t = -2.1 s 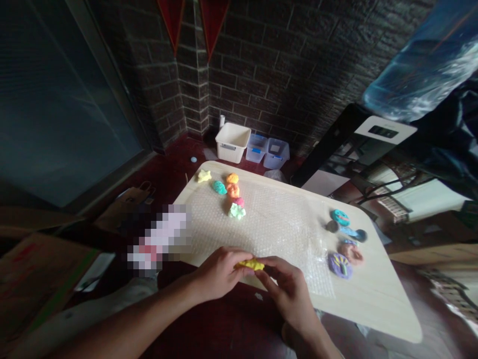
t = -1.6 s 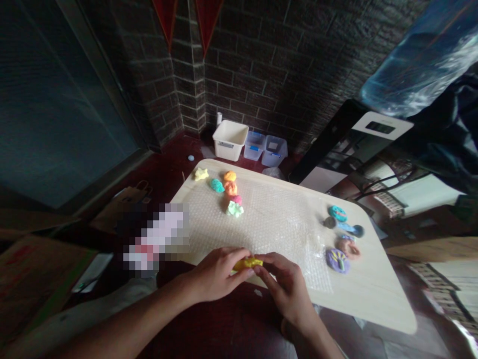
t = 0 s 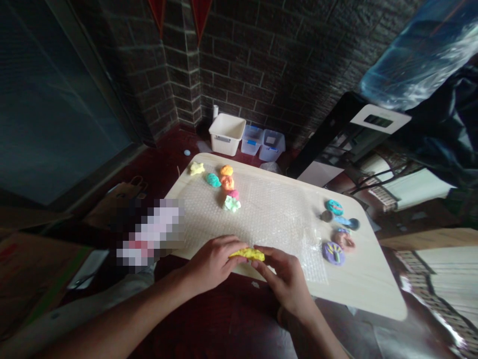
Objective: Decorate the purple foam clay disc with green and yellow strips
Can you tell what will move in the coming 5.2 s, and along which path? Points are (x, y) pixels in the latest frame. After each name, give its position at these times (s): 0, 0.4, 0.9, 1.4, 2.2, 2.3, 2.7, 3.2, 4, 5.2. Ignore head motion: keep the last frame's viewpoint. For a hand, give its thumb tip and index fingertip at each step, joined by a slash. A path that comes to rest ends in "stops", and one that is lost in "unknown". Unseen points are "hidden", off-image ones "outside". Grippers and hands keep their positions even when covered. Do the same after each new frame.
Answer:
left hand: (244, 255)/(251, 254) (250, 263)/(250, 256) (243, 260)/(246, 264) (245, 260)/(251, 264) (247, 260)/(248, 264) (248, 262)/(248, 264) (248, 260)/(249, 261) (250, 261)/(249, 263) (252, 261)/(251, 264) (249, 258)/(251, 258)
right hand: (254, 263)/(252, 252) (256, 260)/(252, 253) (255, 261)/(251, 255) (254, 262)/(251, 256) (255, 262)/(252, 262) (255, 261)/(252, 260) (253, 262)/(250, 261) (253, 263)/(250, 261) (253, 265)/(250, 259) (251, 261)/(249, 257)

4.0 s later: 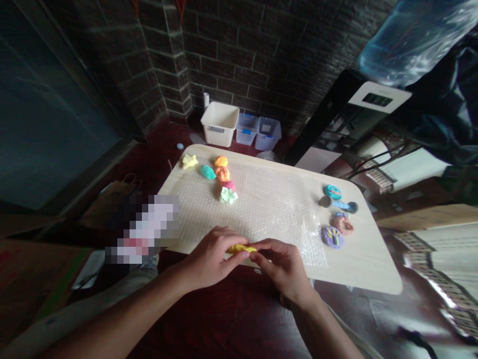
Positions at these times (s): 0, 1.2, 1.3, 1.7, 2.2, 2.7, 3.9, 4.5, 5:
yellow foam clay strip: (242, 248) (245, 246) (246, 247) (245, 247) (243, 251) (251, 248) (243, 224) (242, 226) (243, 228)
left hand: (251, 251)/(251, 254) (248, 249)/(250, 249) (248, 251)/(247, 253) (248, 248)/(248, 254) (250, 262)/(246, 256) (245, 250)/(246, 258) (253, 228)/(254, 229) (247, 231)/(250, 226) (245, 233)/(248, 232)
right hand: (252, 256)/(249, 250) (250, 251)/(248, 247) (250, 253)/(248, 247) (249, 255)/(247, 246) (252, 254)/(248, 250) (250, 257)/(249, 253) (256, 228)/(252, 226) (251, 232)/(247, 228) (250, 235)/(247, 231)

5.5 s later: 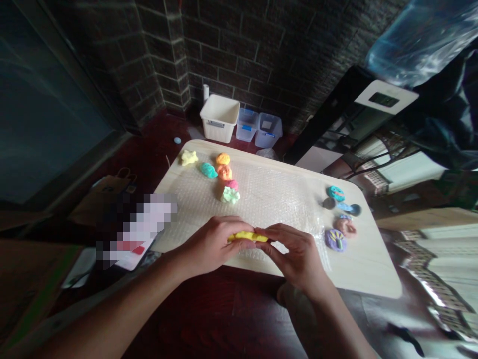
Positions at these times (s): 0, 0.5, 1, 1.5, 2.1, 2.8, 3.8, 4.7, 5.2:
yellow foam clay strip: (249, 236) (244, 232) (242, 236) (247, 236) (256, 234) (258, 233) (259, 233) (258, 237) (261, 240)
left hand: (256, 243)/(255, 243) (253, 236)/(254, 235) (253, 238)/(254, 241) (260, 240)/(256, 232) (258, 236)/(260, 244) (258, 234)/(257, 248) (260, 236)/(259, 249) (257, 238)/(256, 250) (258, 241)/(262, 248)
right hand: (259, 244)/(252, 231) (262, 242)/(262, 235) (259, 245)/(258, 241) (264, 243)/(264, 234) (265, 243)/(256, 232) (267, 248)/(262, 226) (275, 252)/(267, 227) (268, 258)/(258, 231) (271, 236)/(270, 231)

